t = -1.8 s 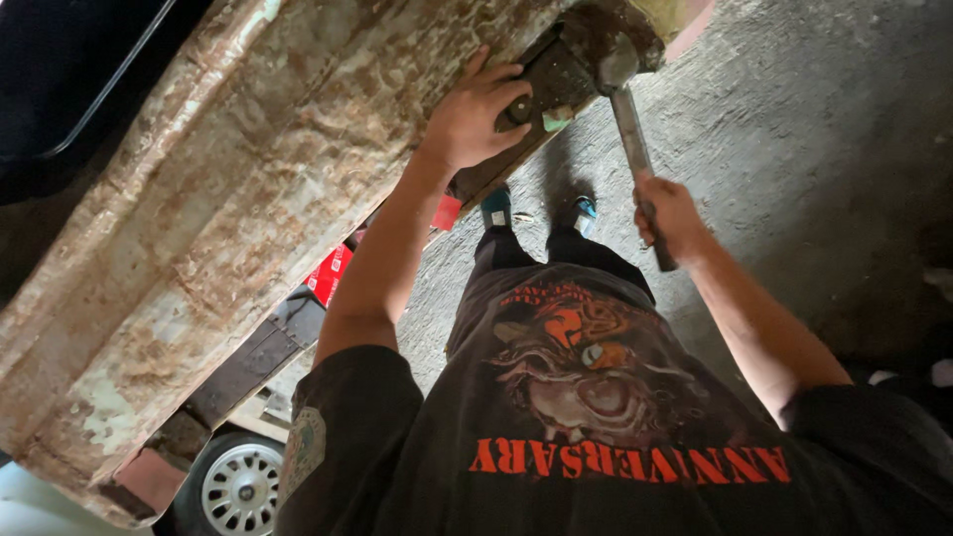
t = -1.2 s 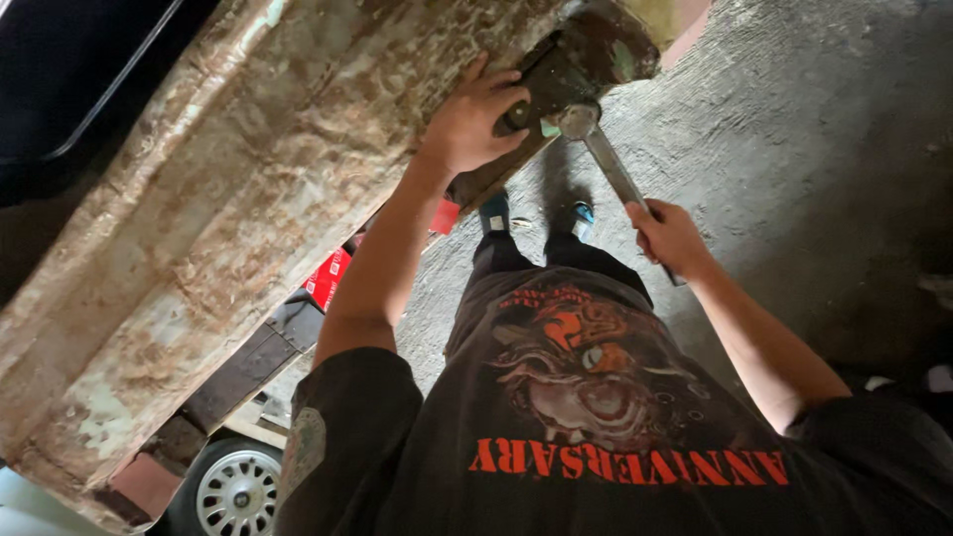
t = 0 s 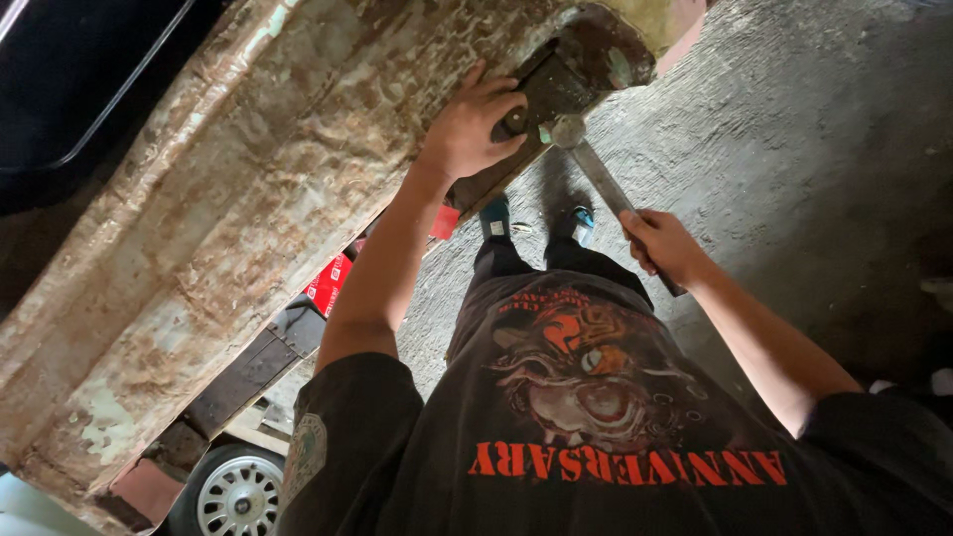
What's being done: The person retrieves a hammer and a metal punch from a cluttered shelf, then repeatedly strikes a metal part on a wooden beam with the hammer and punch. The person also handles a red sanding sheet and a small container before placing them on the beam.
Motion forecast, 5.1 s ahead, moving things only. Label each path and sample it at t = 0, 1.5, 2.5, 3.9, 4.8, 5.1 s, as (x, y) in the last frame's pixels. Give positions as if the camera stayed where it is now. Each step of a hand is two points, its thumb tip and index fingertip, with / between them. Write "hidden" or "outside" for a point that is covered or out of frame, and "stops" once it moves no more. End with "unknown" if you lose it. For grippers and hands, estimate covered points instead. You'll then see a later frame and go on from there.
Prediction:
metal hammer with pipe handle: (603, 182) (633, 144) (602, 156) (624, 152) (563, 115) (556, 109)
right hand: (627, 212)/(632, 239) (636, 187)/(639, 215) (620, 192)/(625, 222) (634, 195)/(636, 224) (580, 149)/(602, 152) (577, 142)/(598, 140)

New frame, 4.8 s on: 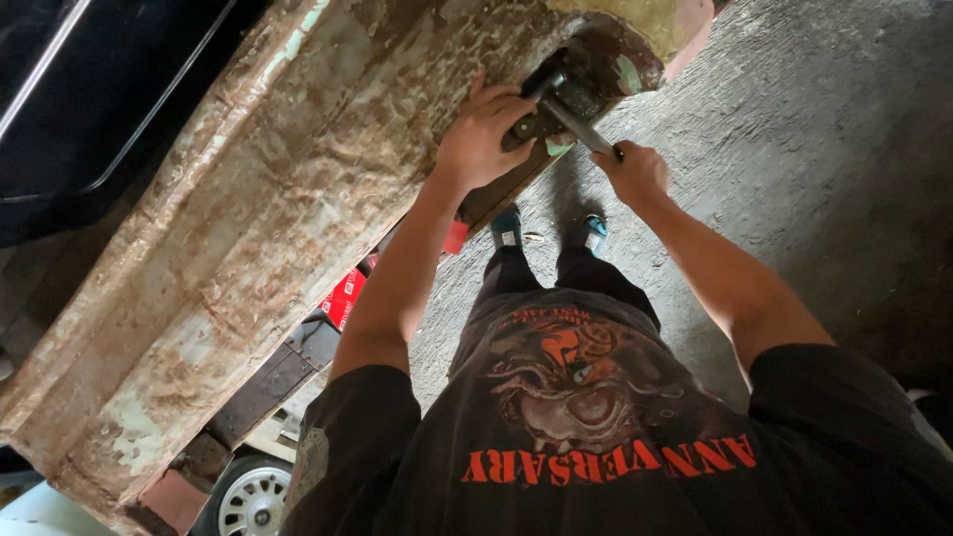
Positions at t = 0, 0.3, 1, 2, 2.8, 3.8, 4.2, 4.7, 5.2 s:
metal hammer with pipe handle: (573, 124) (566, 118) (570, 120) (678, 177) (704, 151) (758, 122) (753, 120) (743, 127) (749, 127)
metal punch with dark rounded handle: (523, 130) (522, 128) hidden (589, 76) (597, 68) (610, 65) (612, 74) (609, 87) (597, 97)
left hand: (529, 143)/(532, 109) (532, 144)/(533, 109) (544, 150)/(538, 115) (601, 97)/(597, 57) (631, 78)/(604, 51) (642, 80)/(630, 52) (642, 87)/(630, 60) (640, 98)/(635, 75) (628, 106)/(611, 85)
right hand: (591, 157)/(614, 159) (588, 151)/(609, 147) (585, 155)/(605, 153) (675, 235)/(684, 245) (687, 214)/(696, 225) (715, 207)/(728, 198) stops

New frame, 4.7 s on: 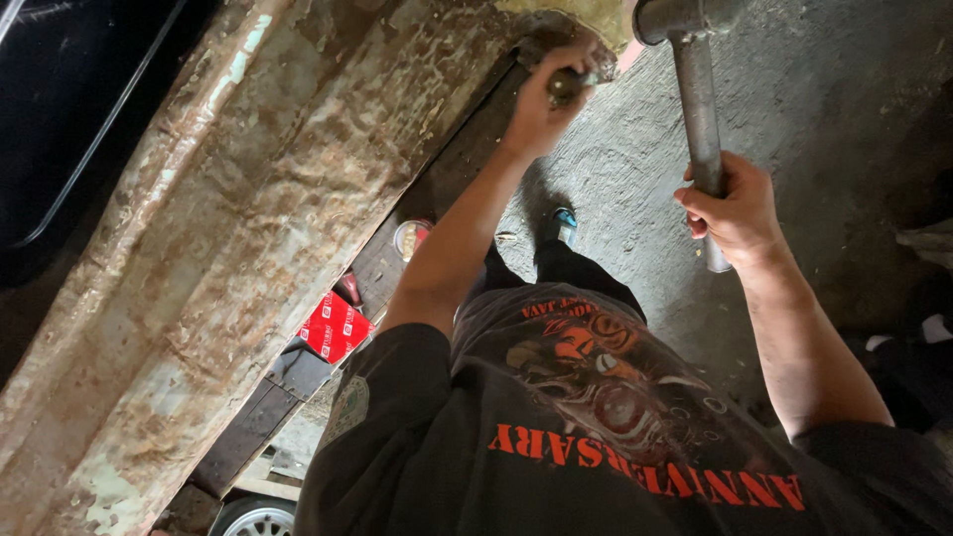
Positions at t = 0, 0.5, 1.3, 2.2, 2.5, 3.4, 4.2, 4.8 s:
metal hammer with pipe handle: (698, 110) (704, 109) (597, 192) (583, 198) (584, 189) (570, 210) (591, 216) (600, 171)
metal punch with dark rounded handle: (566, 83) (556, 94) (557, 108) (562, 112) (564, 112) (557, 112) (532, 111) (497, 113)
left hand: (597, 91)/(590, 69) (587, 100)/(567, 81) (580, 113)/(581, 92) (585, 110)/(582, 88) (580, 113)/(586, 92) (584, 112)/(581, 96) (562, 115)/(554, 95) (524, 120)/(520, 97)
right hand: (678, 195)/(687, 182) (682, 193)/(691, 179) (639, 237)/(659, 225) (624, 244)/(646, 231) (620, 246)/(638, 236) (614, 243)/(631, 219) (636, 259)/(651, 234) (630, 215)/(645, 218)

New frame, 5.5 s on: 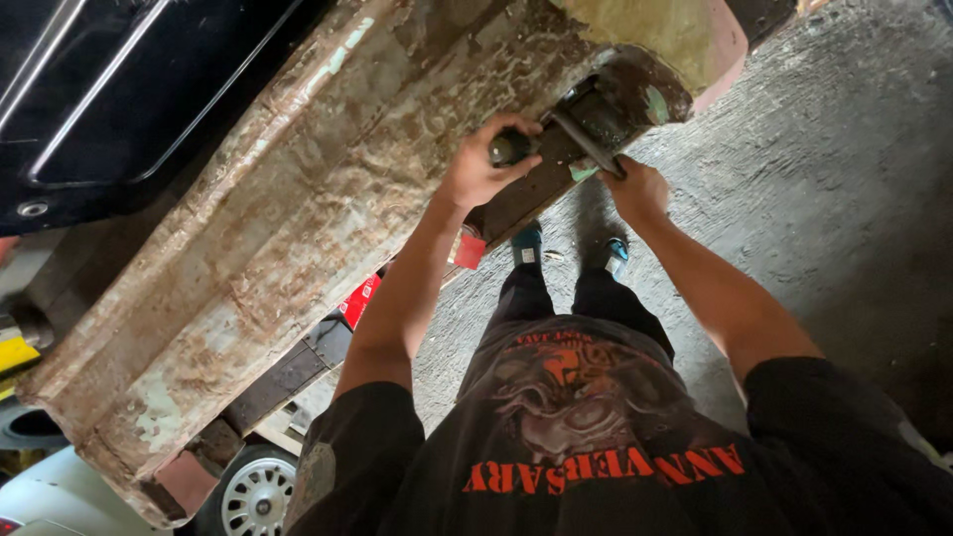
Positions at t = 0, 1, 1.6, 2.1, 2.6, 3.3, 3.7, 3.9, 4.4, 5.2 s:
metal punch with dark rounded handle: (511, 146) (577, 120) (635, 185) (620, 183) (613, 213) (626, 181) (611, 190) (613, 180) (618, 174) (597, 206)
left hand: (536, 161)/(524, 131) (590, 143)/(587, 102) (558, 120)/(557, 89) (556, 119)/(558, 97) (550, 113)/(553, 100) (540, 120)/(531, 117) stops
right hand: (601, 174)/(614, 163) (573, 168)/(601, 111) (624, 183)/(623, 168) (592, 184)/(611, 179) (587, 213)/(609, 218) (592, 216)/(602, 214) (590, 207)/(599, 205) (589, 195)/(601, 195) (586, 186)/(602, 186) (575, 210)/(590, 210)

